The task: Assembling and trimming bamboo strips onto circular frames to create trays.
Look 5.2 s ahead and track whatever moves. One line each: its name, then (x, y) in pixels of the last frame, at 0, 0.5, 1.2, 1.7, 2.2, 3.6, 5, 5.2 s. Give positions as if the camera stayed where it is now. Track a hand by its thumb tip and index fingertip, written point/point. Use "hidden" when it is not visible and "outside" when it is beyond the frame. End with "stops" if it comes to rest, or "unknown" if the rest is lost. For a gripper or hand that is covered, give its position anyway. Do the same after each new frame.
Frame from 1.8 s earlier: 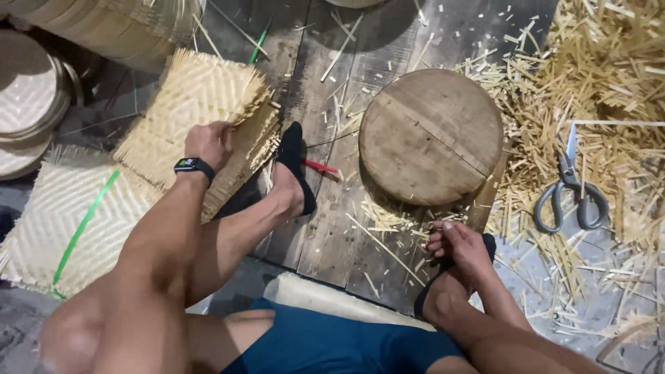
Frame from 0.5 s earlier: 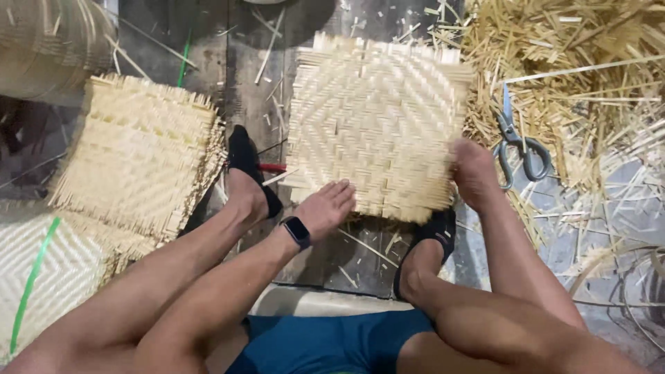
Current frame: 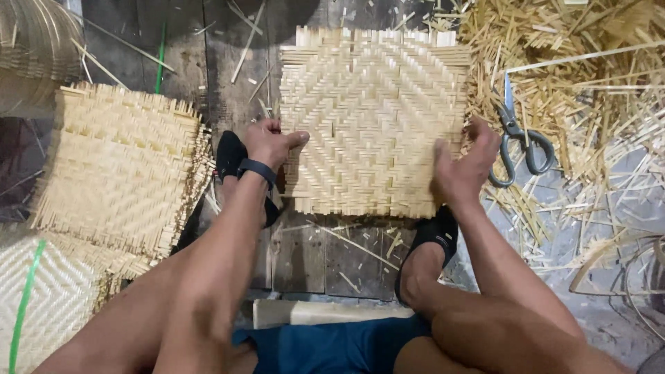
woven bamboo mat: (372, 123) (426, 136) (365, 119) (348, 122) (369, 120) stops
bamboo hoop: hidden hidden hidden hidden outside (489, 295) (365, 119) (368, 120)
left hand: (305, 135)/(291, 133) (382, 201)/(389, 194) (305, 139)/(288, 131) (299, 135)/(280, 132) (423, 104)/(406, 35) (400, 139)/(418, 209) (291, 120)/(287, 121) (299, 126)/(291, 119)
right hand: (436, 146)/(463, 126) (366, 167)/(372, 131) (490, 158)/(520, 132) outside outside (408, 207)/(457, 190) (439, 124)/(445, 108) (440, 125)/(446, 109)

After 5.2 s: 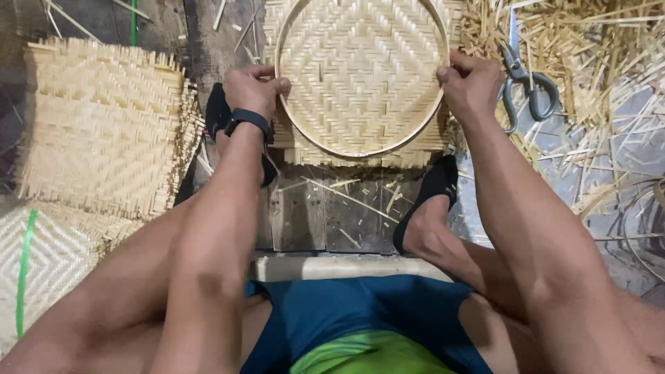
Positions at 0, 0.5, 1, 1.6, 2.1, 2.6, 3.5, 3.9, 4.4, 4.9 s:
woven bamboo mat: (362, 73) (362, 73) (362, 73) (387, 68) (382, 81) (369, 77) (363, 54) (360, 80) (391, 117) (390, 103)
bamboo hoop: (362, 69) (362, 72) (364, 67) (379, 68) (383, 78) (369, 76) (363, 57) (360, 84) (395, 99) (390, 103)
round wooden mold: hidden hidden hidden hidden hidden hidden hidden hidden (393, 73) (386, 103)
left hand: (284, 81)/(275, 74) (285, 85)/(279, 85) (288, 84)/(278, 81) outside outside outside (259, 33)/(258, 41) (272, 62)/(276, 70) (225, 26)/(265, 24) (412, 114)/(348, 61)
right hand: (441, 71)/(448, 52) (445, 64)/(448, 54) (449, 66)/(449, 57) (335, 163)/(335, 120) outside outside/(433, 33) (436, 46)/(443, 23) (468, 79)/(470, 86) (540, 50)/(486, 63) (510, 111)/(525, 98)

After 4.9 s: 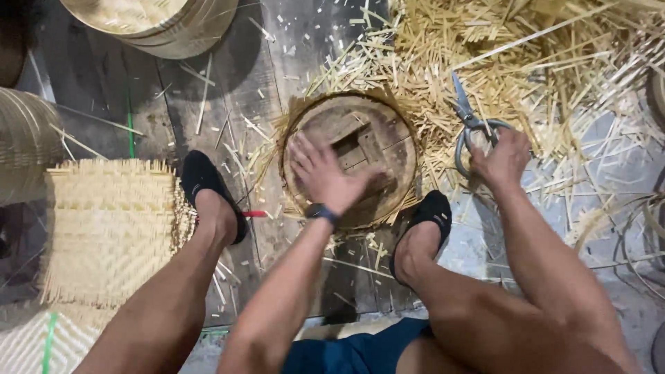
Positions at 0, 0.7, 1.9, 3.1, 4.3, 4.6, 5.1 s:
woven bamboo mat: (348, 161) (342, 141) (346, 147) (350, 160) (352, 160) (352, 158) (353, 153)
bamboo hoop: (348, 161) (342, 142) (346, 147) (350, 160) (352, 160) (352, 158) (353, 153)
round wooden mold: (349, 159) (343, 143) (346, 145) (347, 161) (352, 161) (351, 159) (352, 155)
gray-handled scissors: (473, 125) (449, 107) (437, 138) (416, 116) (436, 160) (420, 129) (416, 117)
left hand: (375, 165)/(309, 129) (364, 154)/(334, 96) (388, 154)/(316, 118) (367, 199)/(348, 123) (404, 170)/(350, 124) (404, 170)/(350, 123) (394, 191)/(366, 126)
right hand: (474, 145)/(485, 132) (414, 131)/(420, 143) (441, 156)/(454, 143) (438, 128)/(445, 113) (438, 177)/(453, 174) (421, 147)/(444, 129) (432, 138)/(447, 119)

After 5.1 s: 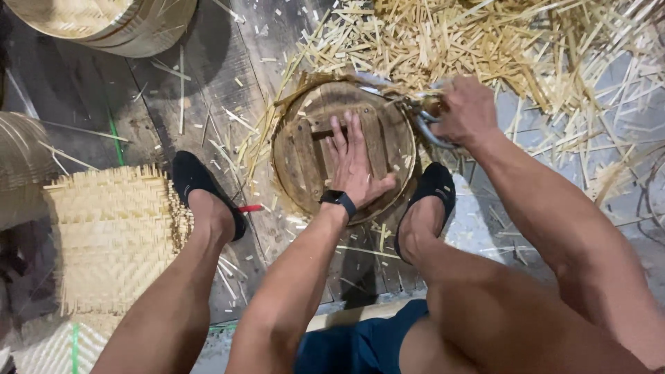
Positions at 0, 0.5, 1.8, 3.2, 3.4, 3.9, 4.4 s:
gray-handled scissors: (410, 99) (425, 99) (420, 119) (405, 98) (412, 103) (401, 102) (420, 107)
left hand: (393, 181)/(353, 117) (376, 198)/(367, 126) (399, 172)/(357, 134) (366, 210)/(364, 158) (363, 213)/(364, 162) (385, 169)/(335, 122) (375, 199)/(362, 133)
right hand: (430, 119)/(444, 97) (440, 109)/(451, 105) (425, 140)/(452, 114) (410, 120)/(435, 91) (432, 116)/(443, 104) (425, 119)/(433, 102) (428, 122)/(451, 112)

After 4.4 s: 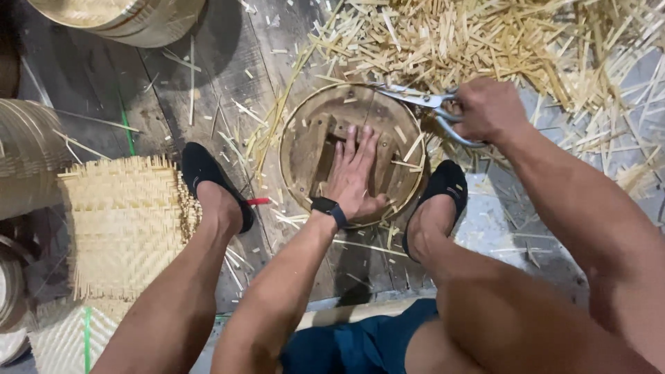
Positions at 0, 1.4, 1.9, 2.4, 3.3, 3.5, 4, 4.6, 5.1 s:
woven bamboo mat: (352, 154) (358, 159) (353, 157) (355, 156) (334, 147) (285, 108) (298, 61) (347, 112) (350, 110)
bamboo hoop: (352, 154) (358, 159) (353, 157) (355, 156) (334, 147) (288, 107) (296, 61) (347, 112) (350, 110)
round wooden mold: (352, 154) (358, 161) (353, 157) (354, 157) (333, 149) (320, 104) (456, 140) hidden hidden
gray-handled scissors: (432, 102) (503, 89) (514, 143) (552, 44) (494, 103) stops
left hand: (382, 197)/(371, 129) (326, 96)/(310, 103) (290, 138)/(285, 136) (295, 190)/(291, 192) (336, 214)/(320, 203) (318, 180)/(268, 153) (221, 82)/(224, 72) (248, 78)/(262, 81) (376, 217)/(390, 181)
right hand: (440, 118)/(465, 108) (458, 134)/(469, 126) (523, 165)/(532, 152) (535, 70)/(558, 71) (373, 155)/(396, 111) (320, 174)/(337, 127) (516, 116)/(481, 94) (460, 127)/(431, 127) (428, 171)/(421, 173)

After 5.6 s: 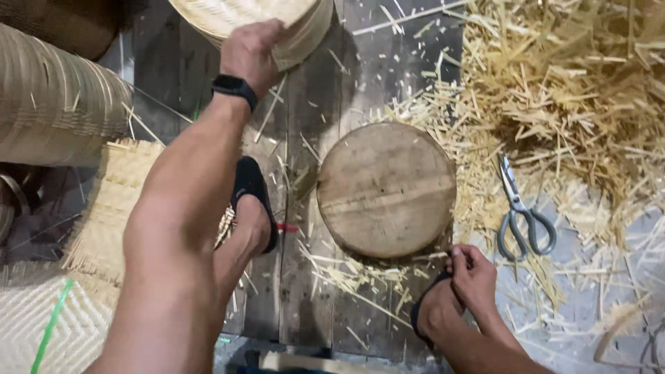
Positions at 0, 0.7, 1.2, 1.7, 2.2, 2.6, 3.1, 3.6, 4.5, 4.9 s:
woven bamboo mat: (247, 10) (249, 11) (257, 25) hidden hidden hidden hidden hidden hidden hidden
bamboo hoop: (247, 10) (249, 11) (257, 27) hidden hidden hidden hidden hidden hidden hidden
woven bamboo mat: (112, 208) (112, 208) (151, 212) (147, 219) (147, 217) (165, 189) (173, 202) (180, 193) (396, 212) (395, 199)
left hand: (266, 42)/(282, 30) (259, 47)/(253, 12) (208, 231)/(162, 216) (180, 199)/(177, 202) (210, 223)/(193, 219) (210, 174)/(209, 174) (249, 226)/(205, 198) (228, 213)/(218, 216) (334, 201)/(311, 186) (338, 196)/(316, 201)
right hand: (456, 250)/(451, 251) (455, 252)/(452, 250) (455, 249)/(453, 250) (461, 250)/(458, 251) (464, 248)/(461, 249) (467, 247)/(462, 249) (465, 252)/(462, 255) (468, 249)/(464, 252) (470, 213)/(472, 211) (422, 221)/(434, 195)

